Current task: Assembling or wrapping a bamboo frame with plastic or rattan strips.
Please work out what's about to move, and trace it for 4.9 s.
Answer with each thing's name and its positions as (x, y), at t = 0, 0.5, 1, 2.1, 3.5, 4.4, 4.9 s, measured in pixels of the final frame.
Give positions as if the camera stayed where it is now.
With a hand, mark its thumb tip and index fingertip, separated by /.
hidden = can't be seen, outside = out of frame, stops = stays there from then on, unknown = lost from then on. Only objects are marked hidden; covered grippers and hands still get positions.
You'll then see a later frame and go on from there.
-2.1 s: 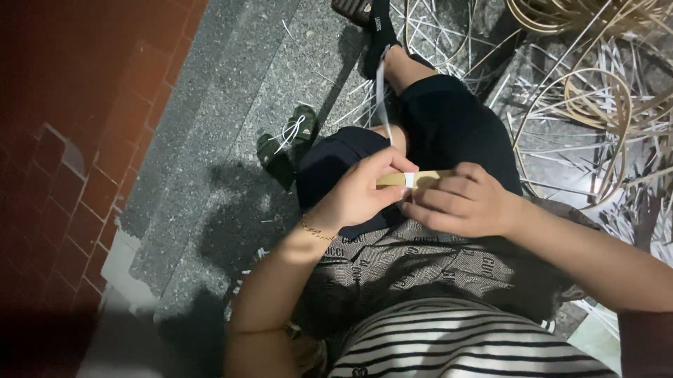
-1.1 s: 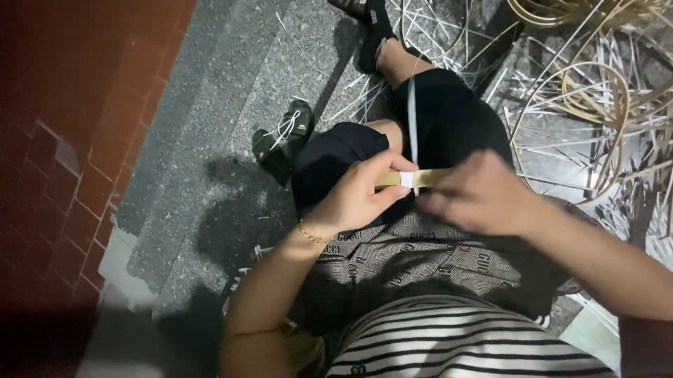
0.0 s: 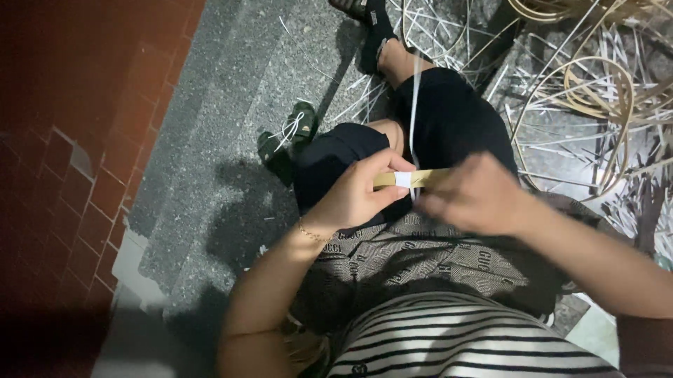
U-shaped bamboo frame with white crossbars: (419, 178) (423, 186) (408, 179) (414, 186) (417, 175) (433, 177) (416, 179)
white binding strip: (414, 121) (448, 118) (391, 108) (327, 137) (389, 128) (582, 49) (460, 147)
left hand: (407, 189)/(410, 172) (410, 201)/(406, 177) (401, 189)/(399, 171) (398, 199)/(393, 175) (406, 189)/(410, 165) (425, 186)/(418, 168) (425, 192)/(402, 163)
right hand: (437, 200)/(430, 196) (413, 149)/(419, 161) (445, 167)/(446, 164) (365, 148)/(380, 153) (442, 154)/(449, 154) outside (430, 159)/(423, 151)

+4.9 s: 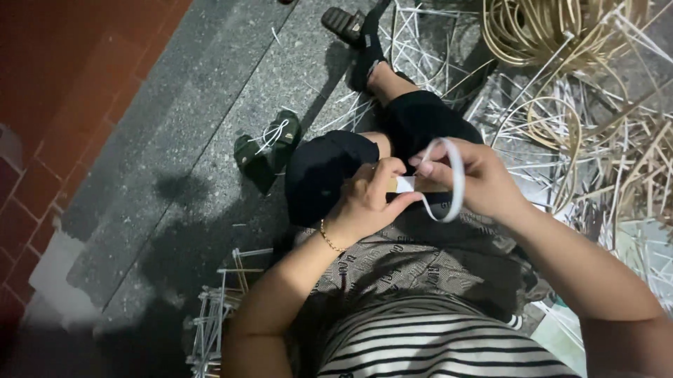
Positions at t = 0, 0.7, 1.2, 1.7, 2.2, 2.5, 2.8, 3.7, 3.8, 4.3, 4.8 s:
U-shaped bamboo frame with white crossbars: (412, 184) (406, 183) (402, 172) (405, 174) (387, 145) (436, 167) (433, 194) (400, 91) (399, 112) (402, 120) (406, 170)
white binding strip: (454, 158) (444, 99) (396, 133) (418, 236) (470, 123) (530, 185) (549, 223) (462, 54) (425, 65) (438, 161) (432, 145)
left hand: (419, 197)/(401, 167) (428, 190)/(405, 163) (413, 172)/(392, 149) (408, 165)/(391, 145) (430, 173)/(405, 158) (406, 174)/(416, 155) (428, 215)/(429, 182) (340, 116)/(347, 99) (354, 138)/(362, 123) (368, 157)/(374, 152) (393, 176)/(394, 170)
right hand: (427, 166)/(420, 158) (421, 168)/(420, 158) (429, 216)/(415, 202) (409, 195)/(404, 189) (442, 139)/(444, 134) (503, 166)/(493, 152) (500, 198)/(478, 193) (494, 169)/(488, 149) (438, 177)/(421, 158) (493, 173)/(490, 169) (419, 188)/(422, 180)

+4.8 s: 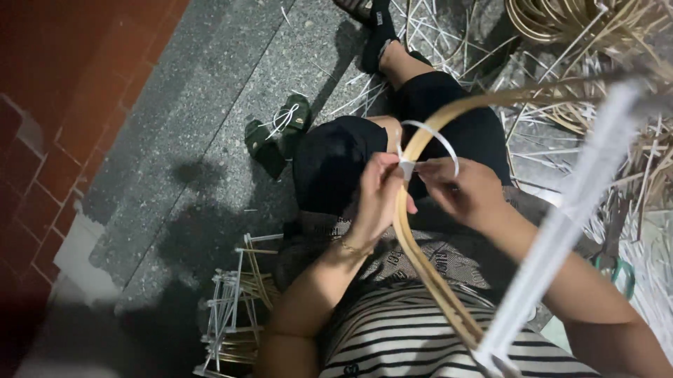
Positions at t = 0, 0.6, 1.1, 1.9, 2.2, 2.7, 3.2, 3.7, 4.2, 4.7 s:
U-shaped bamboo frame with white crossbars: (412, 163) (417, 166) (411, 209) (441, 158) (441, 160) (436, 155) (436, 153) (446, 158) (439, 185) (429, 208)
white binding strip: (440, 136) (441, 197) (430, 193) (452, 160) (468, 159) (444, 160) (424, 199) (449, 165) (454, 184) (455, 208)
left hand: (399, 169)/(400, 163) (408, 175)/(410, 168) (411, 177)/(414, 171) (416, 177)/(421, 173) (415, 181)/(418, 175) (421, 171)/(423, 164) (413, 172)/(418, 169) (422, 180)/(427, 173) (425, 191)/(432, 185) (438, 199)/(439, 210)
right hand: (425, 182)/(428, 173) (421, 192)/(414, 175) (427, 167)/(419, 151) (469, 157)/(468, 148) (529, 136)/(527, 125) (439, 177)/(438, 165) (471, 186)/(478, 169) (456, 169)/(467, 167) (461, 202)/(457, 200) (468, 212)/(472, 208)

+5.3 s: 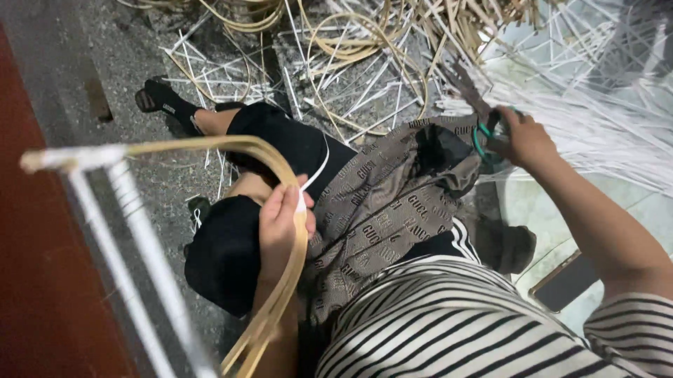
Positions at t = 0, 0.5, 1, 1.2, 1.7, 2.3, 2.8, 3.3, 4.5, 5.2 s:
U-shaped bamboo frame with white crossbars: (289, 184) (309, 172) (321, 173) (259, 173) (186, 196) (167, 238) (158, 238) (124, 257) (251, 284) (248, 284)
white binding strip: (316, 174) (359, 139) (329, 183) hidden hidden hidden hidden hidden hidden hidden
white binding strip: hidden hidden hidden hidden hidden (273, 84) (246, 239) (200, 220) (347, 296) (289, 248)
green-handled scissors: (482, 110) (468, 171) (409, 172) (452, 112) (499, 132) (499, 132) (499, 132) (499, 132) (499, 132) hidden
left hand: (292, 188)/(307, 187) (311, 177)/(318, 154) (323, 181)/(335, 173) (272, 208)/(252, 180) (208, 262)/(209, 272) (191, 273)/(164, 257) (202, 247)/(196, 241) (151, 258)/(154, 250) (255, 300)/(243, 287) (251, 294)/(242, 285)
right hand: (492, 146)/(500, 106) (466, 191)/(463, 151) (423, 199)/(419, 160) (444, 147)/(456, 121) (324, 102)/(322, 97) (284, 95)/(282, 85) (226, 228)/(230, 224) (264, 205)/(262, 199) (279, 283)/(274, 288) (240, 289)/(244, 277)

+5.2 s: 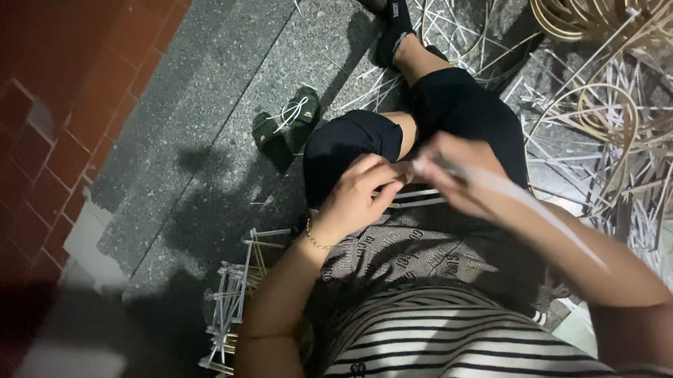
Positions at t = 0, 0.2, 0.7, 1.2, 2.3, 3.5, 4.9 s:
U-shaped bamboo frame with white crossbars: (408, 176) (428, 185) (413, 177) (404, 179) (425, 184) (434, 175) (407, 198)
white binding strip: (505, 189) (355, 72) (421, 185) (409, 233) (448, 115) (426, 112) (428, 148)
left hand: (397, 186)/(403, 172) (405, 193)/(407, 179) (403, 183)/(404, 171) (404, 185)/(406, 176) (411, 195)/(415, 179) (403, 183)/(421, 160) (395, 167)/(414, 182)
right hand: (411, 174)/(420, 169) (402, 154)/(414, 158) (427, 182)/(430, 174) (421, 176)/(425, 179) (425, 152)/(428, 156) (423, 159)/(421, 162) (427, 160)/(429, 154)

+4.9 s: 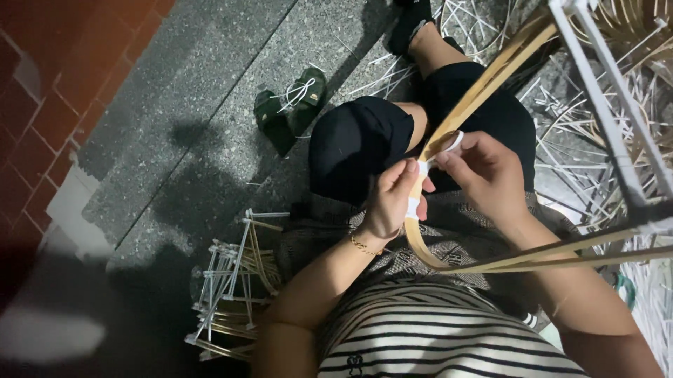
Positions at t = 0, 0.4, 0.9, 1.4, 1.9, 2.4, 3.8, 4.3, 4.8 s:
U-shaped bamboo frame with white crossbars: (419, 194) (418, 185) (419, 186) (425, 176) (439, 163) (494, 169) (424, 82) (432, 110) (415, 119)
white binding strip: (447, 145) (441, 138) (438, 150) (458, 150) (458, 197) (487, 222) hidden hidden hidden
green-handled scissors: (620, 278) (620, 278) (620, 278) (620, 278) (620, 278) (614, 254) (614, 254) hidden hidden
left hand: (410, 161)/(427, 178) (412, 158)/(423, 178) (414, 162)/(428, 167) (421, 166)/(433, 166) (437, 154)/(453, 156) (501, 161)/(508, 162) (409, 131)/(422, 146) (411, 158)/(409, 140) (391, 168)/(389, 155)
right hand: (444, 157)/(447, 151) (441, 158)/(443, 155) (434, 156)/(440, 154) (455, 202)/(432, 187) (492, 226)/(488, 227) (587, 283)/(624, 257) (604, 250)/(617, 256) (558, 101)/(558, 105) (582, 112)/(571, 110)

